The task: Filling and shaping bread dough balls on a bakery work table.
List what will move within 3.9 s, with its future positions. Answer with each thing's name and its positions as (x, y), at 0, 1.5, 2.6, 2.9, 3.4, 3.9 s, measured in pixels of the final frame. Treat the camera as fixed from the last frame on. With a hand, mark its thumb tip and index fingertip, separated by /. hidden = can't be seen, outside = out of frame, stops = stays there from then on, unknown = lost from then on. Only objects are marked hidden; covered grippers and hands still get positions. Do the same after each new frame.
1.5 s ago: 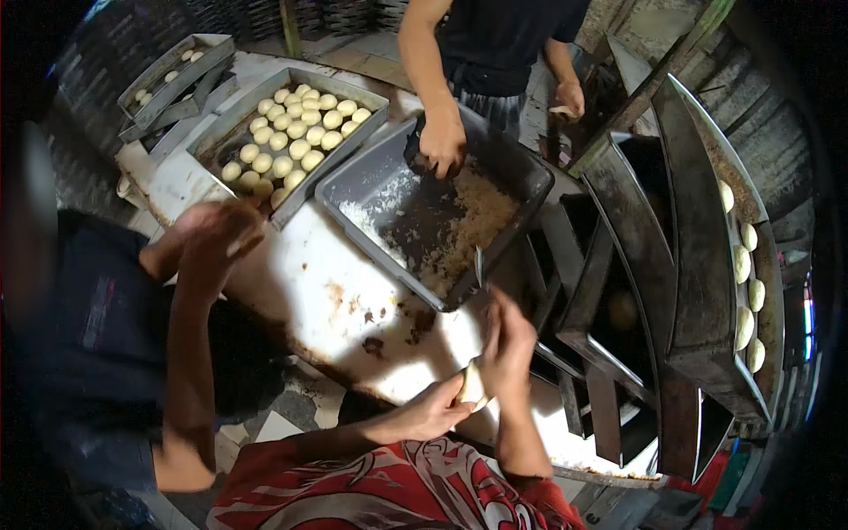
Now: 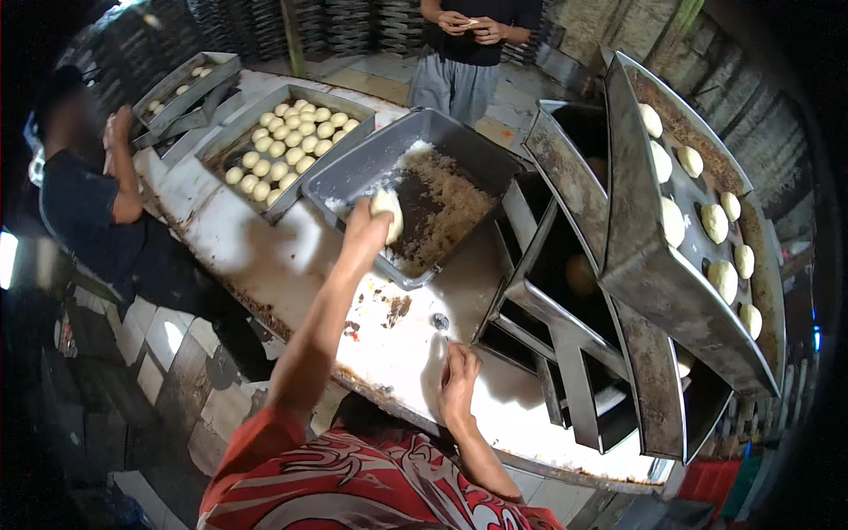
pale dough ball: (386, 215) hidden (648, 434) (670, 410) (700, 370) (700, 370)
pale dough ball: hidden (693, 322) (693, 322) (693, 322) (638, 413) (504, 529)
left hand: (392, 220)/(386, 206) (627, 437)/(632, 426) (592, 455)/(597, 448) (624, 451)/(630, 442) (618, 465)/(618, 450) (488, 524)/(486, 508)
right hand: (454, 367)/(452, 342) (645, 450)/(642, 443) (649, 436)/(652, 427) (700, 360)/(701, 360) (679, 322)/(682, 317) (499, 525)/(492, 523)

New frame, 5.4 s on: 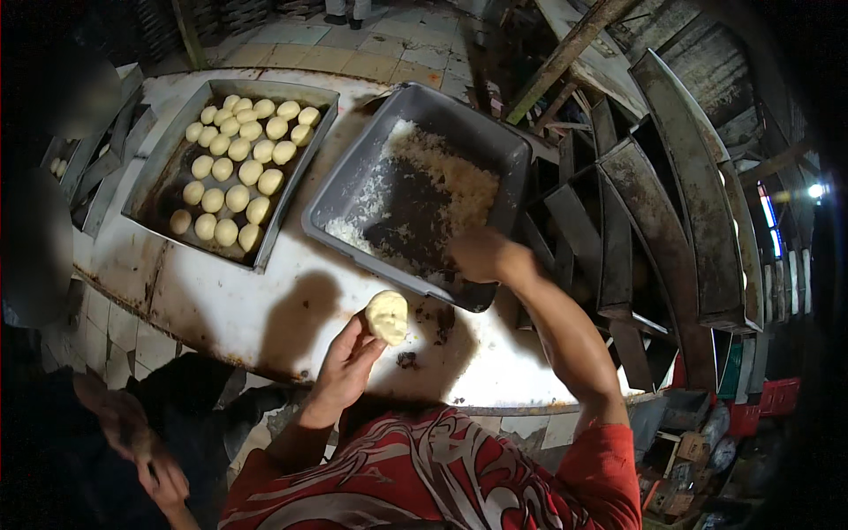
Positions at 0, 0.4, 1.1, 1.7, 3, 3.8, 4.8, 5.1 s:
metal spoon: hidden (472, 285) (498, 344) (498, 344) hidden hidden (495, 335) (470, 394)
pale dough ball: (387, 317) (444, 261) (501, 425) (597, 404) (633, 391) (659, 249) stops
pale dough ball: (673, 253) (673, 253) (673, 253) (673, 253) (673, 253) hidden (463, 443) (433, 391)
left hand: (385, 341)/(386, 307) (443, 270)/(448, 257) (502, 431)/(496, 400) (605, 415)/(606, 404) (616, 405)/(616, 398) (637, 381)/(627, 371) (504, 473)/(493, 460) (486, 428)/(471, 414)
right hand: (463, 264)/(465, 259) (487, 309)/(484, 289) (520, 418)/(516, 408) (609, 421)/(614, 413) (638, 384)/(637, 375) (665, 253)/(666, 247) (501, 347)/(506, 336) (491, 384)/(491, 381)

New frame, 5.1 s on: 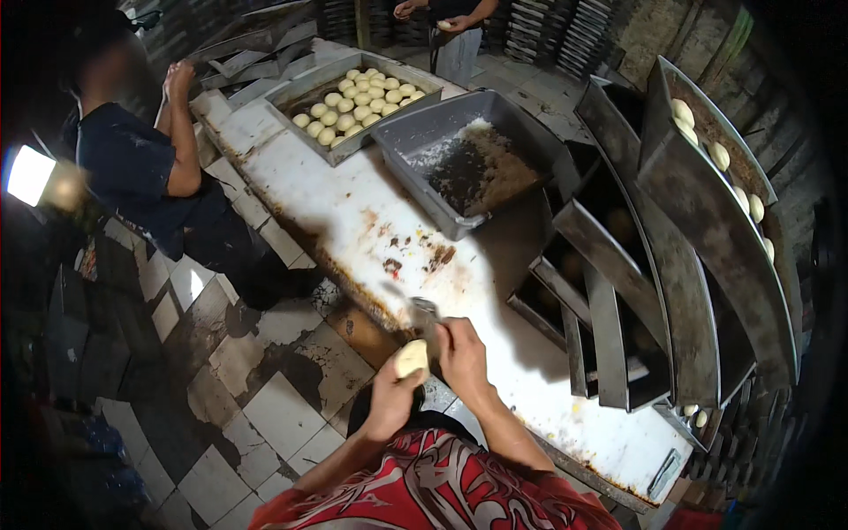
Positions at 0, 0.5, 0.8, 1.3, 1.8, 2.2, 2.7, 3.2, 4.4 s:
metal spoon: (425, 313) (453, 141) (450, 146) (443, 158) (492, 279) hidden hidden hidden hidden
pale dough ball: (412, 359) (382, 270) (360, 216) (435, 197) (415, 244) (420, 365) (528, 437) hidden (709, 344)
left hand: (425, 378)/(420, 354) (352, 249)/(374, 228) (331, 207)/(360, 195) (410, 161)/(423, 158) (423, 238)/(426, 221) (422, 363)/(421, 339) (539, 442)/(550, 433) (610, 452)/(635, 425) (660, 457)/(667, 443)
right hand: (450, 319)/(452, 318) (472, 153)/(469, 153) (467, 218)/(468, 224) (452, 190)/(450, 171) (484, 309)/(491, 296) (423, 396)/(430, 384) (533, 477)/(545, 464) (624, 433)/(622, 430) (708, 341)/(714, 335)

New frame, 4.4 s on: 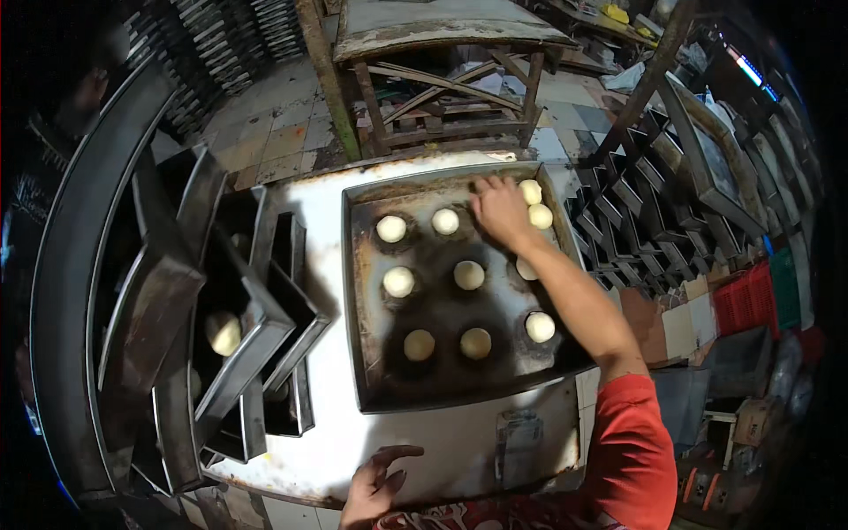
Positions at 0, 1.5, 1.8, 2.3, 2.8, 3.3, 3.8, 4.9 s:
metal spoon: hidden hidden hidden hidden (198, 389) (165, 381) (136, 372) (173, 400)
pale dough ball: hidden (515, 421) (303, 508) (191, 477) (163, 426) (148, 419) (139, 408) (154, 444)
left hand: (400, 478)/(410, 450) outside (274, 517)/(284, 506) (190, 480)/(192, 463) (160, 428)/(163, 420) (137, 427)/(147, 412) (126, 401)/(138, 400) (149, 455)/(144, 435)
right hand: (471, 206)/(481, 185) (533, 426)/(537, 423) outside/(314, 521) (188, 415)/(189, 405) (200, 408)/(207, 409) (152, 346)/(156, 340) (131, 367)/(137, 366) (185, 414)/(175, 401)

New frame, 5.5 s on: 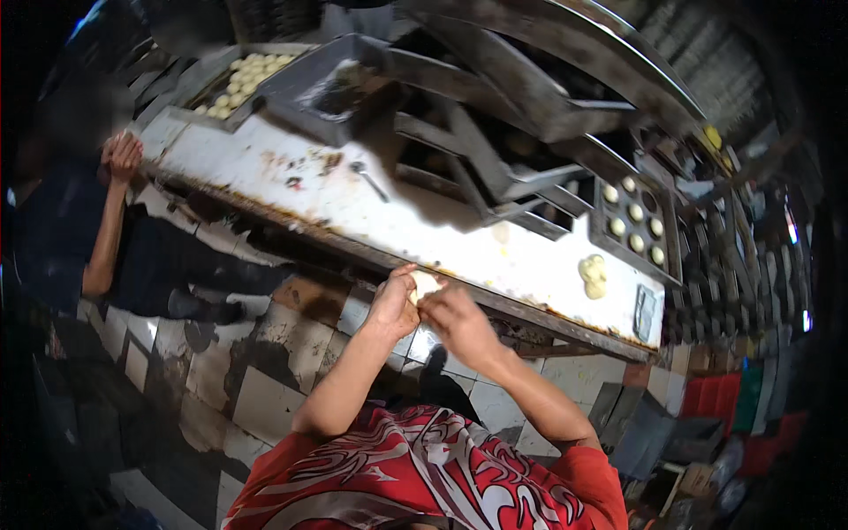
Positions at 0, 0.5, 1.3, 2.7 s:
square metal baking tray: (636, 220) (636, 220) (636, 220) (616, 212)
pale dough ball: (424, 286) (509, 280) hidden (640, 190)
left hand: (416, 284)/(418, 266) (535, 283)/(534, 276) (312, 222)/(283, 222) (574, 251)/(571, 228)
right hand: (432, 314)/(429, 303) (546, 307)/(546, 297) (532, 282)/(533, 280) (673, 217)/(674, 218)

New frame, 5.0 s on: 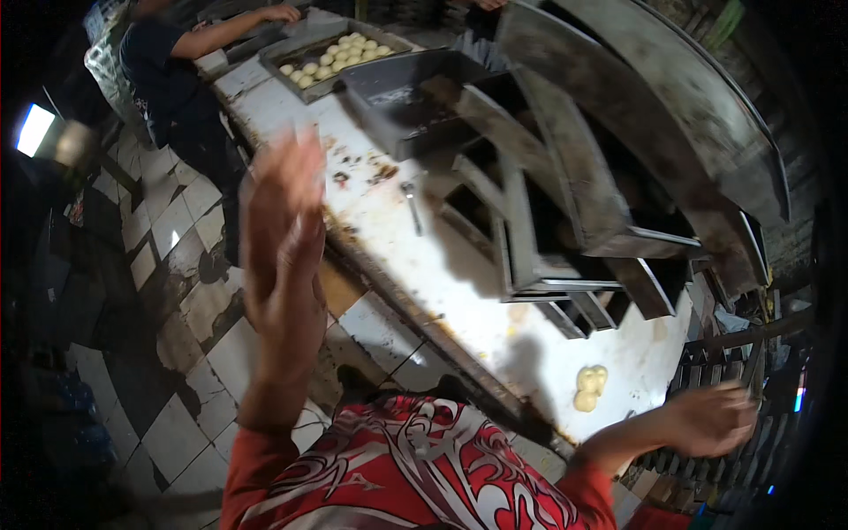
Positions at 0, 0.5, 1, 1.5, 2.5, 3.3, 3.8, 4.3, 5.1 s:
left hand: (313, 233)/(302, 158) (283, 291)/(282, 284) (276, 248)/(278, 243) (290, 222)/(297, 220) (381, 200)/(388, 186) (367, 127)/(370, 102) (542, 456)/(543, 456) (637, 458)/(636, 455) (645, 467)/(639, 459)
right hand: (674, 367)/(680, 358) (331, 250)/(322, 233) (349, 235)/(345, 220) (386, 268)/(385, 252) (436, 297)/(435, 289) (743, 118)/(740, 117) (653, 498)/(662, 495) (559, 529)/(566, 526) (731, 415)/(741, 414)

